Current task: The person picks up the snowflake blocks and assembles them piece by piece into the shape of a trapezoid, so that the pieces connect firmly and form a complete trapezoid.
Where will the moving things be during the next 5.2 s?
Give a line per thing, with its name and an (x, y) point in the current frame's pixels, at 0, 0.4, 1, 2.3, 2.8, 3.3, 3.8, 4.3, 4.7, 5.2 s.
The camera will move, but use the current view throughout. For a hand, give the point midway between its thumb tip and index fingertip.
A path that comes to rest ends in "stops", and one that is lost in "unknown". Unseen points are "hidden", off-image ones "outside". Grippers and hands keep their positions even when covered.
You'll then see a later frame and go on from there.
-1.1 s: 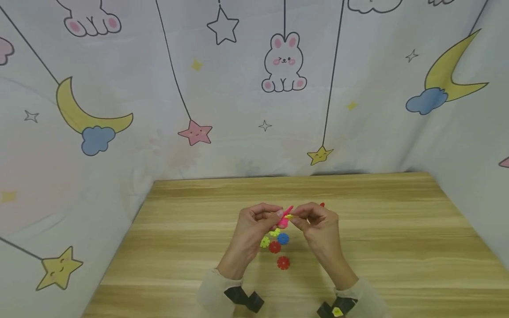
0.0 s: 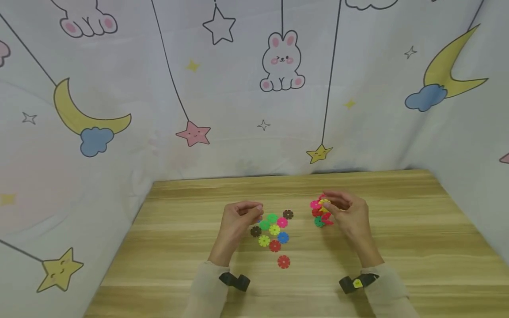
joined pink snowflake blocks: (317, 204) (321, 220) (320, 230) stops
yellow snowflake block: (324, 202) (328, 219) (328, 230) stops
blue snowflake block: hidden (257, 218) (257, 218) (255, 218) (265, 206) (272, 210) (277, 213) stops
red snowflake block: (284, 261) (284, 261) (284, 261) (289, 260) (287, 241) (288, 215) (289, 209) (289, 210) (290, 213) (286, 210)
left hand: (257, 206) (249, 207) (254, 214) (254, 217) (261, 203) (267, 203) (272, 207) (277, 208) (280, 212) (274, 208)
right hand: (318, 197) (322, 216) (319, 228) (278, 254) (278, 238) (283, 213) (284, 206) (285, 209) (285, 214) (282, 209)

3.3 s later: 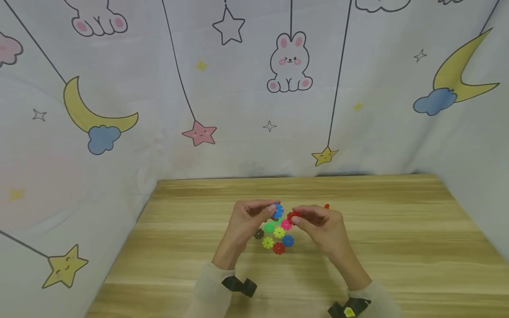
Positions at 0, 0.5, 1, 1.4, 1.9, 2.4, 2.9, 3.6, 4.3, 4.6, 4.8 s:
blue snowflake block: (278, 211) (283, 215) (286, 218) (288, 221) (284, 218) (269, 208) (270, 212) (275, 213) (286, 217) stops
red snowflake block: (293, 216) (294, 211) (294, 212) (295, 215) (292, 211) (276, 201) (277, 206) (280, 205) (291, 207) stops
blue snowflake block: (288, 240) (288, 240) (288, 240) (288, 240) (288, 240) (288, 240) (290, 242) (299, 218) (298, 213) stops
left hand: (272, 205) (278, 208) (282, 210) (285, 214) (279, 209) (264, 201) (265, 205) (271, 208) (282, 210) stops
right hand: (288, 215) (290, 208) (291, 210) (290, 216) (288, 211) (281, 233) (280, 238) (293, 215) stops

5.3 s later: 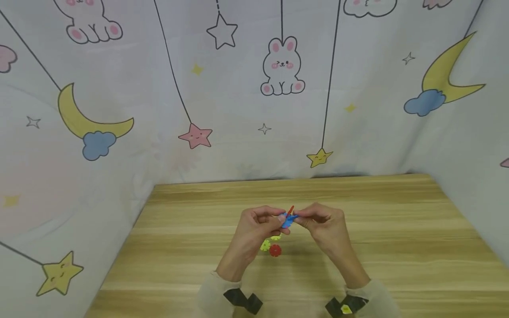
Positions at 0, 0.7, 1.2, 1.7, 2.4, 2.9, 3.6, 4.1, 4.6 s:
blue snowflake block: (286, 222) (309, 206) stops
red snowflake block: (291, 210) (316, 198) (315, 204) stops
blue snowflake block: (293, 217) (318, 205) stops
brown snowflake block: (255, 236) (255, 236) (255, 236) (255, 236) (255, 236) (256, 234) (265, 241) (251, 219) (264, 223)
red snowflake block: (275, 250) (275, 250) (275, 250) (275, 250) (275, 250) (275, 250) (280, 250) (281, 244) (287, 231)
left hand: (282, 215) (261, 208) (253, 219) (253, 223) (253, 230) (252, 235) (260, 237) (249, 216) (261, 220)
right hand: (290, 216) (312, 204) (311, 208) (310, 201) (311, 199) (280, 235) (274, 245) (276, 243) (282, 229)

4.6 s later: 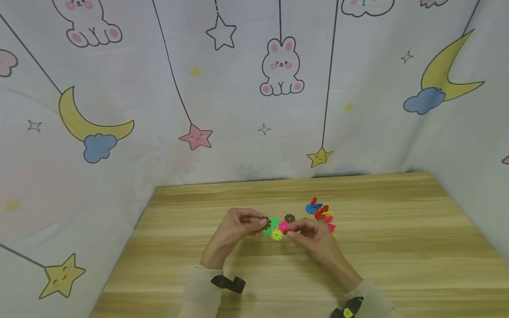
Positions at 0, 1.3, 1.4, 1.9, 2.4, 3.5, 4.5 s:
brown snowflake block: (265, 223) (286, 232) (287, 232) (281, 226) (264, 214) (265, 213) (274, 214)
red snowflake block: (288, 231) (293, 228) (294, 229) (290, 223) (272, 209) (273, 209) (280, 207)
yellow snowflake block: (277, 235) (277, 235) (277, 235) (277, 235) (277, 235) (283, 235) (289, 216)
left hand: (262, 220) (282, 228) (283, 229) (277, 223) (262, 211) (263, 211) (269, 214)
right hand: (283, 229) (289, 228) (289, 229) (286, 223) (277, 229) (274, 227) (287, 215)

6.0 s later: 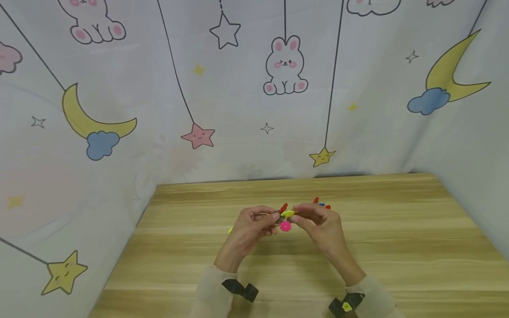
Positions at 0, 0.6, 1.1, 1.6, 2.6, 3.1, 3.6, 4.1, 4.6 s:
brown snowflake block: (279, 216) (267, 210) (267, 210) (267, 210) (273, 214) (276, 218) (279, 218) stops
red snowflake block: (284, 208) (270, 201) (270, 202) (270, 202) (281, 213) (284, 218) (286, 218) (286, 221) (288, 223)
yellow snowflake block: (288, 214) (275, 205) (274, 206) (275, 206) (282, 220) (284, 225) (286, 225) (284, 229) (281, 230)
pink snowflake block: (285, 226) (285, 226) (286, 227) (290, 235) (298, 215) (295, 217) (296, 218) (296, 219) (296, 222)
left hand: (275, 214) (262, 207) (262, 207) (263, 207) (271, 212) (274, 215) (278, 216) stops
right hand: (289, 213) (284, 221) (281, 226) (281, 231) (293, 211) (290, 214) (292, 214) (290, 217) (289, 218)

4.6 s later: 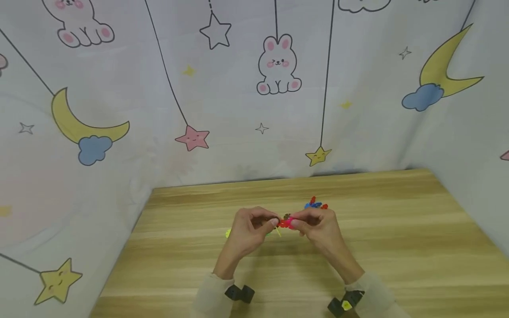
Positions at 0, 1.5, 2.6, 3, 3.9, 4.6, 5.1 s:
red snowflake block: (313, 200) (313, 200) (313, 200) (314, 201) (306, 199) (301, 201) (295, 208)
blue snowflake block: (317, 205) (317, 205) (317, 205) (318, 205) (314, 201) (308, 200) hidden
brown snowflake block: (277, 222) (280, 216) (271, 208) (267, 209) stops
red snowflake block: (284, 223) (288, 218) (279, 210) stops
yellow snowflake block: (278, 231) (285, 226) (270, 216) stops
pink snowflake block: (292, 223) (298, 218) (289, 211) stops
left hand: (275, 220) (278, 214) (278, 206) stops
right hand: (285, 219) (292, 215) (320, 198) (303, 201) (299, 200) (297, 195) (294, 200)

